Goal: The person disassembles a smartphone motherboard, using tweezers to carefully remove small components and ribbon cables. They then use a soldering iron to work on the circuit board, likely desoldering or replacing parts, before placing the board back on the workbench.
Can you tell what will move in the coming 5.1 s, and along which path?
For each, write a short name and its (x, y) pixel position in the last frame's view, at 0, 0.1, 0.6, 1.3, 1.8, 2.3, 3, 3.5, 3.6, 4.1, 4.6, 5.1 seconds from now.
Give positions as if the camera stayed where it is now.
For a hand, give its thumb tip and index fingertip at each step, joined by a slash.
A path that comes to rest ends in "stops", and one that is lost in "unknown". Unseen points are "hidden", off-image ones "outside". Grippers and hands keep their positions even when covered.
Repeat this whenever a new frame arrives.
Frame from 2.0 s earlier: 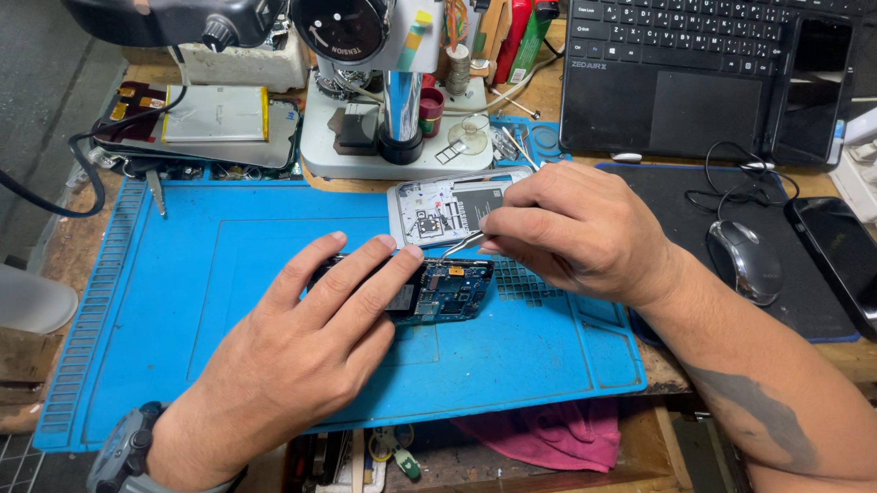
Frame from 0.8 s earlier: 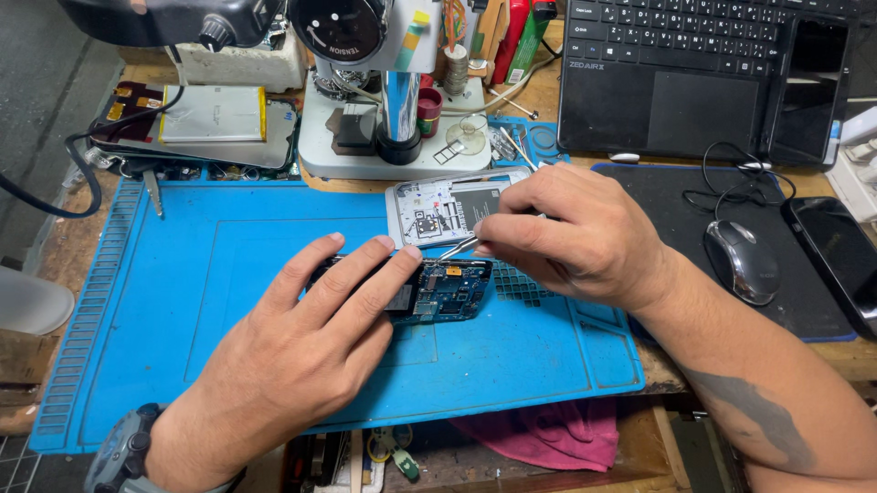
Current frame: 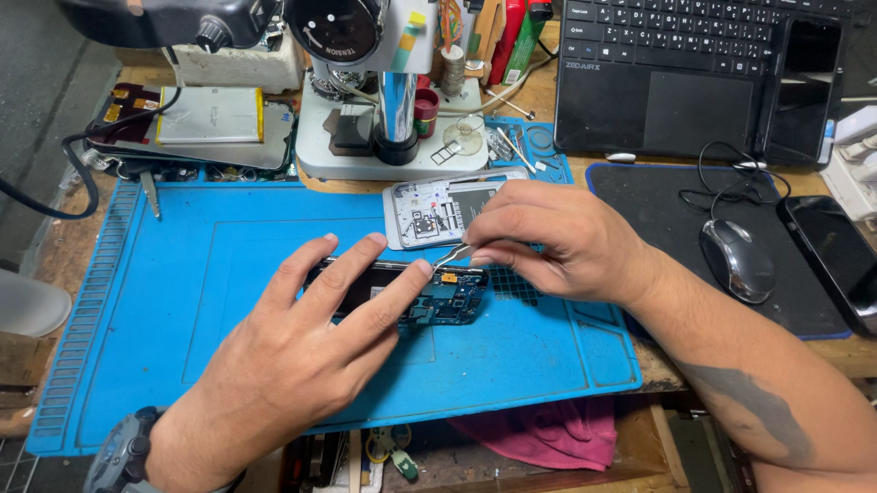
blue phone motherboard: (445, 297) (445, 298) (436, 285) (432, 282) (431, 282) (409, 272) (404, 272) (404, 272) (402, 270) (387, 250) stops
black phone display chassis: (381, 289) (381, 289) (375, 286) (371, 283) (368, 282) (365, 286) (362, 288) (362, 289) (362, 288) (350, 279) stops
curved metal tweezers: (458, 252) (458, 252) (482, 220) (492, 242) (489, 246) (485, 236) (473, 236) (468, 237) (467, 237) (451, 269) (434, 274) (433, 272)
small square camera module: hidden hidden hidden hidden hidden (420, 271) (418, 265) (419, 265) (417, 264) (399, 238) stops
left hand: (380, 345)/(391, 317) (381, 347)/(385, 320) (374, 340)/(377, 314) (383, 335)/(388, 294) (384, 338)/(386, 297) (358, 334)/(330, 298) (363, 338)/(330, 292) (362, 340)/(327, 296) (364, 337)/(329, 292) (358, 318)/(324, 265) (353, 317)/(298, 288) (357, 317)/(302, 285)
right hand: (479, 262)/(472, 241) (481, 260)/(474, 241) (504, 225)/(499, 198) (513, 235)/(506, 228) (516, 240)/(499, 231) (525, 234)/(500, 216) (510, 238)/(477, 217) (506, 238)/(474, 219) (505, 239)/(472, 216) (485, 273)/(461, 250) (474, 280)/(442, 258) (468, 281)/(438, 258)

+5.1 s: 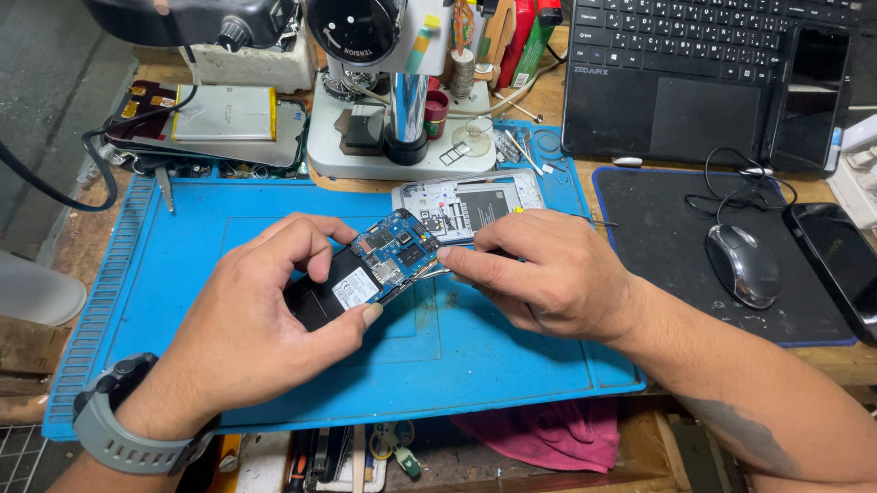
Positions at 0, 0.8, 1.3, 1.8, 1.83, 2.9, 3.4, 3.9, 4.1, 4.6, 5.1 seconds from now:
blue phone motherboard: (393, 253) (389, 246) (388, 243) (385, 244) (385, 243) (378, 245) (378, 245) (368, 229) (389, 247) (407, 266) (426, 297)
black phone display chassis: (356, 279) (353, 275) (354, 274) (352, 278) (352, 278) (345, 281) (345, 283) (335, 271) (356, 286) (374, 299) (388, 319)
curved metal tweezers: (441, 271) (434, 267) (437, 268) (435, 272) (435, 272) (429, 279) (429, 281) (466, 281) (468, 300) (481, 289) (502, 269)
small square camera module: (404, 238) (401, 232) (401, 228) (396, 231) (396, 231) (390, 232) (391, 234) (382, 222) (403, 243) (421, 259) (440, 293)
left hand: (366, 313)/(313, 281) (363, 311)/(321, 272) (364, 318)/(317, 266) (373, 328)/(326, 256) (376, 327)/(326, 255) (380, 306)/(322, 249) (381, 309)/(322, 253) (380, 287)/(310, 247) (406, 314)/(321, 266) (415, 329)/(337, 276) (416, 354)/(376, 273)
right hand: (475, 281)/(447, 257) (468, 273)/(440, 255) (477, 275)/(443, 257) (472, 279)/(439, 261) (472, 280)/(439, 262) (470, 283)/(440, 269) (469, 287)/(440, 270) (463, 284)/(459, 243) (448, 318)/(460, 276) (460, 309)/(476, 270) (491, 279)/(495, 254)

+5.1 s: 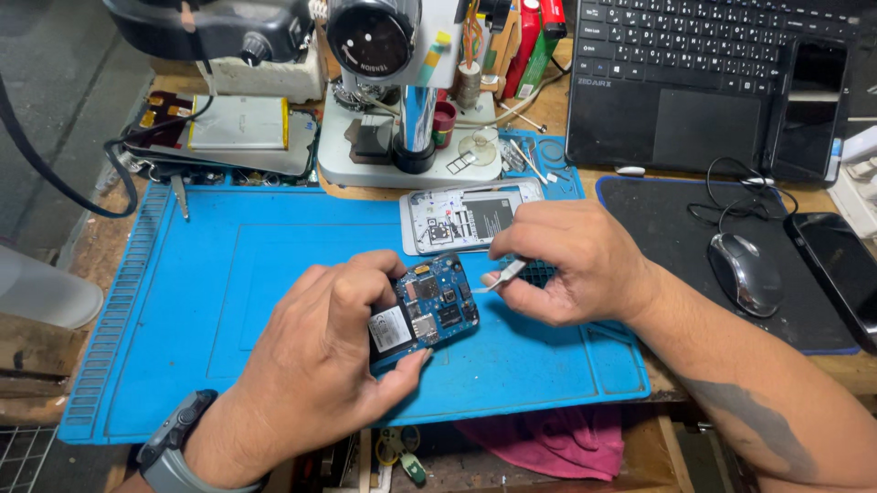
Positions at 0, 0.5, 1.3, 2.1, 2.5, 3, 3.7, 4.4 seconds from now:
blue phone motherboard: (434, 300) (436, 303) (426, 321) stops
curved metal tweezers: (508, 273) (501, 256) (486, 272) (491, 287) (478, 293) (480, 283) (477, 288) (474, 288)
small square camera module: (448, 296) (451, 301) (439, 314) stops
left hand: (423, 356)/(387, 275) (418, 357)/(382, 282) (406, 369)/(381, 284) stops
right hand: (498, 283)/(502, 258) (495, 275)/(499, 248) (492, 288)/(489, 269) (499, 299)/(505, 283) (483, 309)/(490, 291) (486, 297)/(494, 278) (482, 303)/(487, 284) (480, 300)/(487, 288)

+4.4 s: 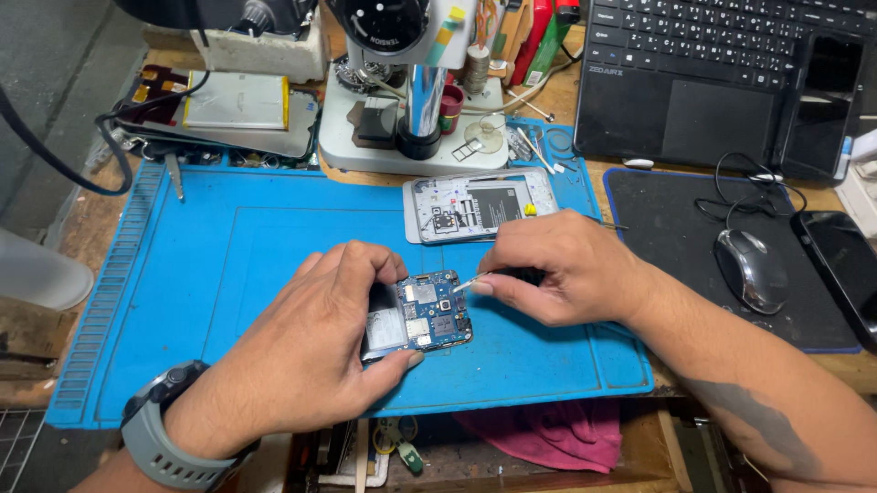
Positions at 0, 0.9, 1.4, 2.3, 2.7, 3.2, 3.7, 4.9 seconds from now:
black phone display chassis: (392, 323) (391, 326) (396, 334) (398, 341) (397, 343) (396, 343) (397, 338) (402, 333)
curved metal tweezers: (477, 281) (483, 287) (483, 294) stops
left hand: (408, 358)/(390, 276) (411, 361)/(388, 275) (420, 361)/(392, 282) (421, 362)/(440, 290) (418, 362)/(441, 296) (419, 366)/(437, 294) (420, 364)/(426, 274) (422, 366)/(408, 280)
right hand: (483, 293)/(490, 281) (489, 300)/(505, 286) (492, 301)/(490, 287) (487, 307)/(488, 291) (485, 310)/(483, 290) (488, 311)/(487, 294) (489, 302)/(488, 286) (494, 304)/(489, 289)

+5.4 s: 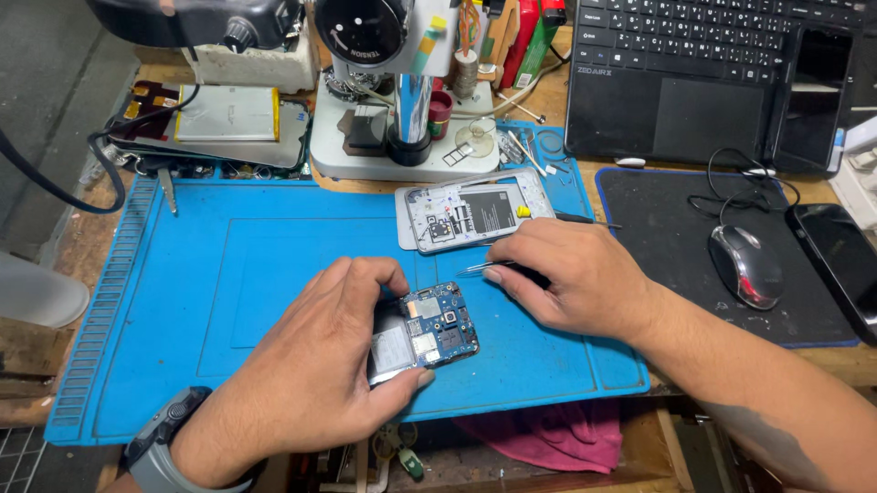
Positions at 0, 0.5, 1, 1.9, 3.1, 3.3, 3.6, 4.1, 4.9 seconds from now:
blue phone motherboard: (436, 326) (439, 328) (372, 252) (258, 206) (210, 182) (276, 219) (332, 264) (364, 280) (379, 258)
black phone display chassis: (396, 341) (395, 343) (389, 346) (461, 216) (460, 207) stops
white phone midframe with battery: (480, 212) (473, 217) (452, 248) stops
small square camera module: (449, 318) (458, 322) (397, 273) (265, 166) (205, 141) (259, 188) (314, 235) (337, 275) (360, 258)
left hand: (420, 375)/(398, 279) (421, 379)/(395, 277) (359, 293)/(337, 207) (196, 230)/(291, 181) (156, 226)/(251, 160) (235, 281)/(320, 192) (352, 344)/(351, 198) (398, 347)/(385, 220) (395, 309)/(369, 198)
right hand: (493, 278)/(496, 261) (488, 287)/(488, 270) (476, 368)/(451, 257) (515, 248)/(531, 175) (492, 267)/(496, 180) (464, 341)/(456, 236) (464, 373)/(444, 251) (461, 345)/(456, 263) (476, 291)/(474, 225)

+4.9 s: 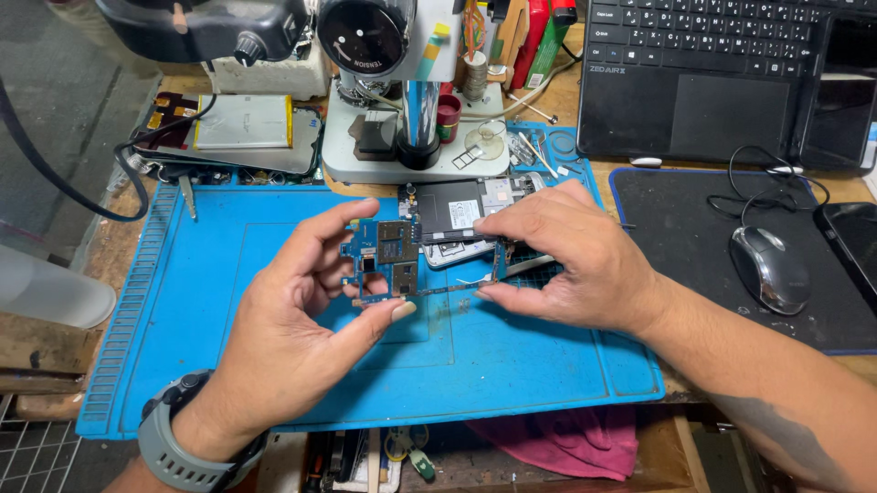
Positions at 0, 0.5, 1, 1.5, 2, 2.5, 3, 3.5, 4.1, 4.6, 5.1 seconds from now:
blue phone motherboard: (388, 263) (384, 296) (438, 355) (448, 361) (450, 366) (447, 349) (388, 272) (385, 294) (367, 289) (362, 316) (368, 311)
small square camera module: (369, 263) (365, 281) hidden hidden hidden hidden hidden (462, 185) stops
left hand: (404, 313)/(377, 203) (399, 368)/(384, 208) (428, 443)/(460, 278) (437, 444)/(473, 288) (447, 458)/(493, 345) (447, 418)/(484, 309) (389, 291)/(405, 237) (395, 348)/(384, 237) (377, 335)/(356, 237) (358, 366)/(347, 276) (360, 355)/(374, 259)
right hand: (486, 295)/(481, 229) (513, 384)/(482, 265) (466, 359)/(473, 323) (461, 358)/(465, 327) (470, 363)/(476, 337) (471, 338)/(477, 318) (491, 212)/(505, 208) (510, 279)/(511, 228) (503, 321)/(484, 279) (518, 303)/(503, 266) (521, 298)/(519, 276)

